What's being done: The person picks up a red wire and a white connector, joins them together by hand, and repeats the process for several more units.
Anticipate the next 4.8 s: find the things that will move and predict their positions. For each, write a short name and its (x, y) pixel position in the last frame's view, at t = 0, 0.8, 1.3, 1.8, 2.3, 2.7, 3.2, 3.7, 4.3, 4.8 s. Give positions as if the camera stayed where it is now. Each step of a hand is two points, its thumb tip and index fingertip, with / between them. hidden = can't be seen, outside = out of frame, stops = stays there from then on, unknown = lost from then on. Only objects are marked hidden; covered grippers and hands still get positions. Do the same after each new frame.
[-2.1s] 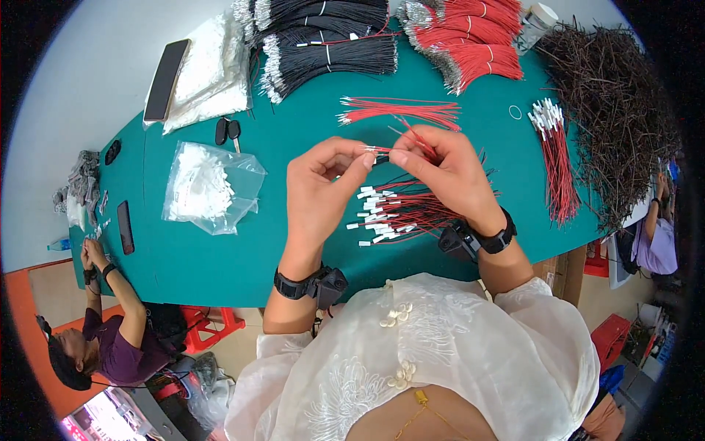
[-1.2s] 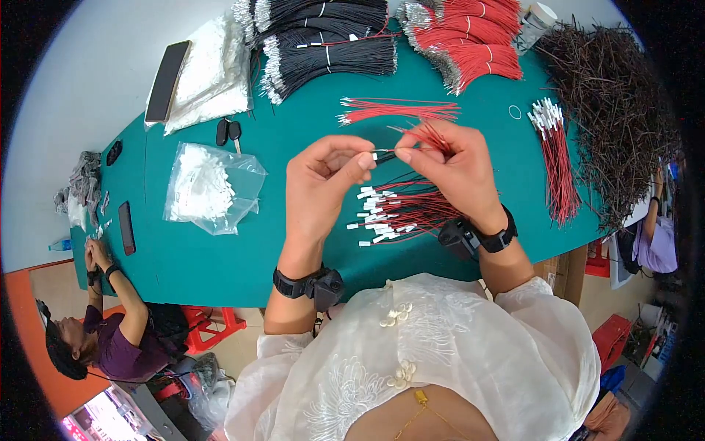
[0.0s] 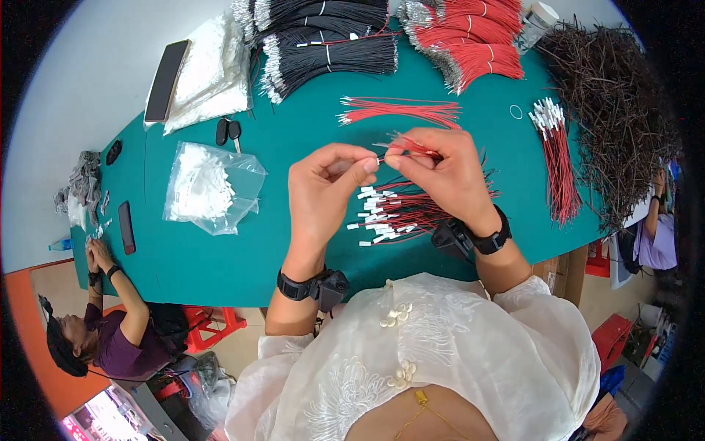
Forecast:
small bunch of red wires: (419, 148) (474, 113) (425, 140) (422, 147) (424, 145) (425, 144) (426, 143) (429, 147) (431, 153) (426, 154)
white connector with black wire: (372, 166) (367, 182) (366, 183) (366, 183) (366, 183) (366, 183) (366, 183) hidden hidden hidden
white connector with black wire: hidden (358, 169) (363, 156) (365, 152) (369, 159) stops
right hand: (392, 161)/(396, 154) (469, 120)/(469, 119) (407, 145)/(399, 141) (395, 157)/(392, 149) (394, 157)/(393, 149) unknown

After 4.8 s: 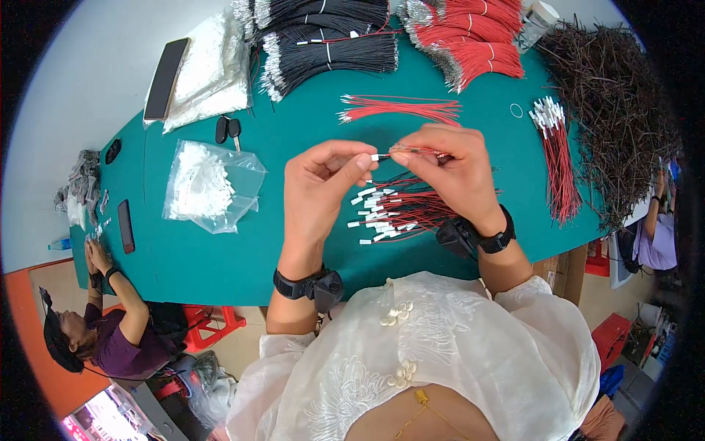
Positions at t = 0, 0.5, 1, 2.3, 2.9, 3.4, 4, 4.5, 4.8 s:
small bunch of red wires: (427, 152) (424, 156) (423, 157) (493, 107) (431, 138) (420, 139) (428, 143) (425, 147) (431, 146)
white connector with black wire: (374, 158) (377, 159) (376, 160) (383, 187) hidden hidden hidden hidden hidden
white connector with black wire: hidden hidden hidden (356, 167) (356, 170) (349, 147) (363, 150) stops
left hand: (367, 156)/(370, 148) (371, 159)/(373, 150) (371, 161)/(373, 152) (374, 182)/(374, 179) (359, 178)/(356, 169) (349, 156)/(346, 146) (365, 155)/(366, 142) stops
right hand: (400, 159)/(399, 150) (401, 161)/(399, 152) (400, 161)/(399, 153) (483, 110)/(489, 127) (425, 141)/(435, 142) (410, 144)/(416, 143) (402, 149)/(399, 149) (394, 159)/(393, 154) (397, 156)/(397, 149)

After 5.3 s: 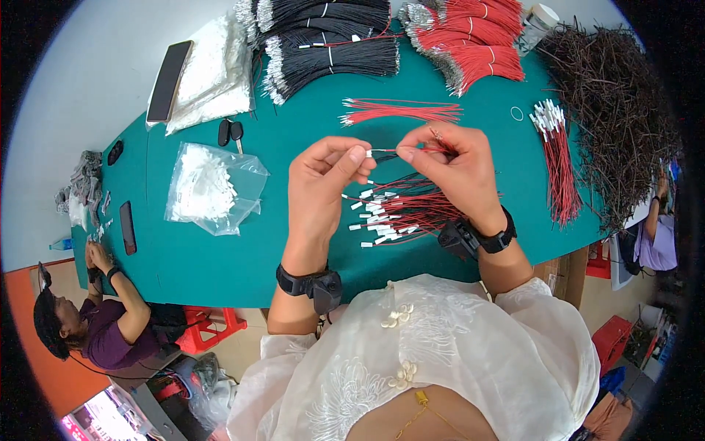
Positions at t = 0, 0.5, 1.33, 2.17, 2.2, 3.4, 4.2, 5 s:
small bunch of red wires: (438, 147) (436, 153) (428, 155) (467, 125) (459, 133) (411, 148) (426, 149) (420, 159)
white connector with black wire: (368, 153) (371, 152) (375, 157) (368, 181) (368, 181) (368, 181) (368, 181) hidden
white connector with black wire: (347, 173) (347, 173) (347, 173) (347, 173) (343, 174) (365, 160) (366, 156) (373, 161)
left hand: (358, 149)/(365, 144) (362, 152)/(367, 143) (371, 158)/(370, 147) (340, 173)/(339, 164) (338, 172)/(337, 163) (359, 159)/(357, 152) (358, 158)/(361, 146) (366, 161)/(368, 152)
right hand: (404, 153)/(406, 149) (403, 154)/(405, 148) (394, 160)/(397, 157) (457, 122)/(465, 128) (449, 125)/(456, 130) (395, 158)/(394, 162) (408, 157)/(405, 149) (406, 162)/(398, 153)

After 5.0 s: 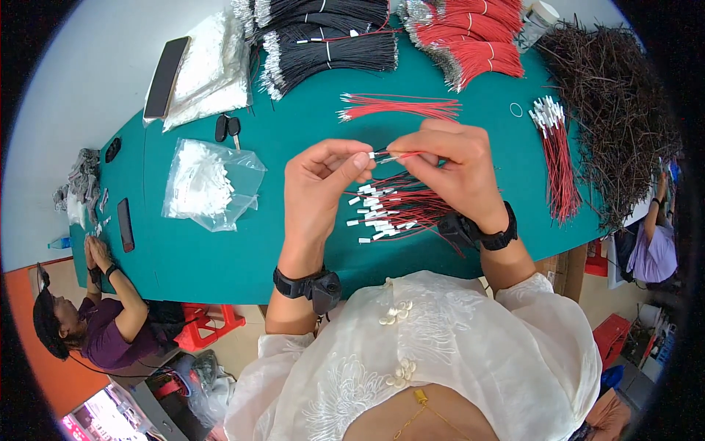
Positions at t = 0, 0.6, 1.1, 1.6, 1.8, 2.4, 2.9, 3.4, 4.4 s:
small bunch of red wires: (419, 153) (413, 153) (466, 117) (483, 102) (446, 119) (409, 131) (408, 144) (427, 134) (425, 141)
white connector with black wire: (371, 155) (375, 158) (345, 154) (366, 176) (361, 180) hidden hidden hidden hidden
white connector with black wire: (353, 163) (353, 163) (353, 163) (353, 163) (353, 163) (370, 149) (377, 154) (369, 146) (370, 149)
left hand: (364, 156)/(366, 146) (369, 160)/(368, 150) (346, 157)/(347, 152) (364, 174)/(362, 168) (348, 163)/(346, 158) (366, 151)/(367, 143) (374, 153)/(375, 146) (364, 150)/(365, 139) (362, 146)/(366, 146)
right hand: (405, 157)/(396, 147) (398, 159)/(394, 154) (454, 124)/(450, 120) (482, 109)/(474, 106) (442, 123)/(434, 124) (402, 144)/(398, 145) (396, 156)/(398, 153) (408, 142)/(407, 131) (404, 151)/(407, 143)

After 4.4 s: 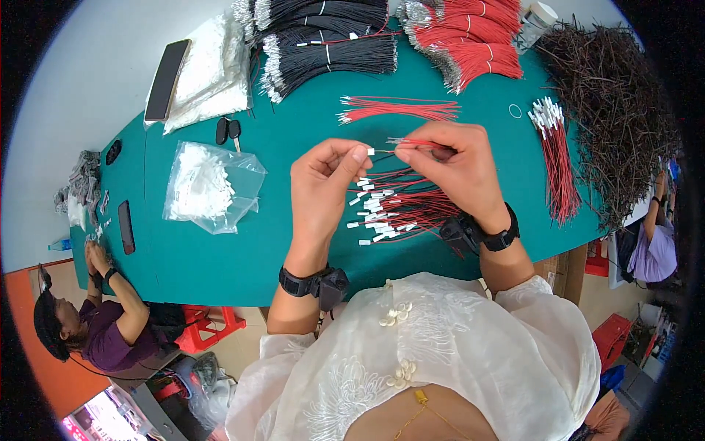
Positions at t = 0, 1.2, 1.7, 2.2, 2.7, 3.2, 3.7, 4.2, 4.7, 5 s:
small bunch of red wires: (424, 143) (415, 145) (412, 146) (416, 147) (469, 120) (420, 137) (410, 142) (406, 144) (405, 152) (405, 154)
white connector with black wire: (370, 152) (379, 156) (381, 160) (380, 161) (374, 172) (358, 176) hidden hidden hidden hidden
white connector with black wire: hidden hidden hidden hidden hidden (355, 168) (364, 159) (363, 156) (366, 152) (369, 154)
left hand: (362, 149)/(366, 148) (372, 153)/(375, 154) (375, 157)/(377, 157) (372, 156)/(376, 159) (368, 173)/(367, 168) (343, 173)/(344, 163) (358, 162)/(359, 161) (361, 160)/(367, 156) (361, 153)/(367, 149) (361, 154)/(367, 151)
right hand: (404, 153)/(406, 146) (397, 156)/(400, 152) (394, 158)/(398, 157) (395, 161)/(398, 161) (467, 128)/(469, 131) (421, 143)/(422, 142) (391, 158)/(394, 150) (390, 159)/(392, 150) (392, 152)/(399, 155) (392, 156)/(398, 156)

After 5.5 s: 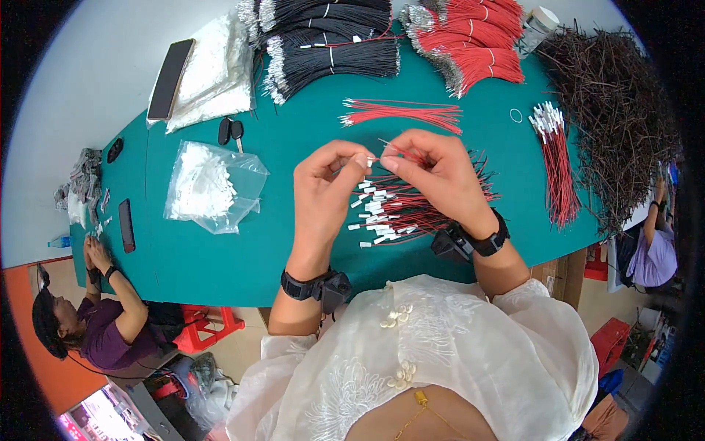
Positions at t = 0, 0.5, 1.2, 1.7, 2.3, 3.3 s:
small bunch of red wires: (410, 157) (425, 154) (426, 155) (428, 157) (420, 165) (424, 159)
right hand: (389, 166)/(392, 161) (397, 157)/(400, 155) (398, 159)/(401, 157) (398, 160)/(401, 157) (393, 165)/(397, 165) (407, 154)/(410, 158)

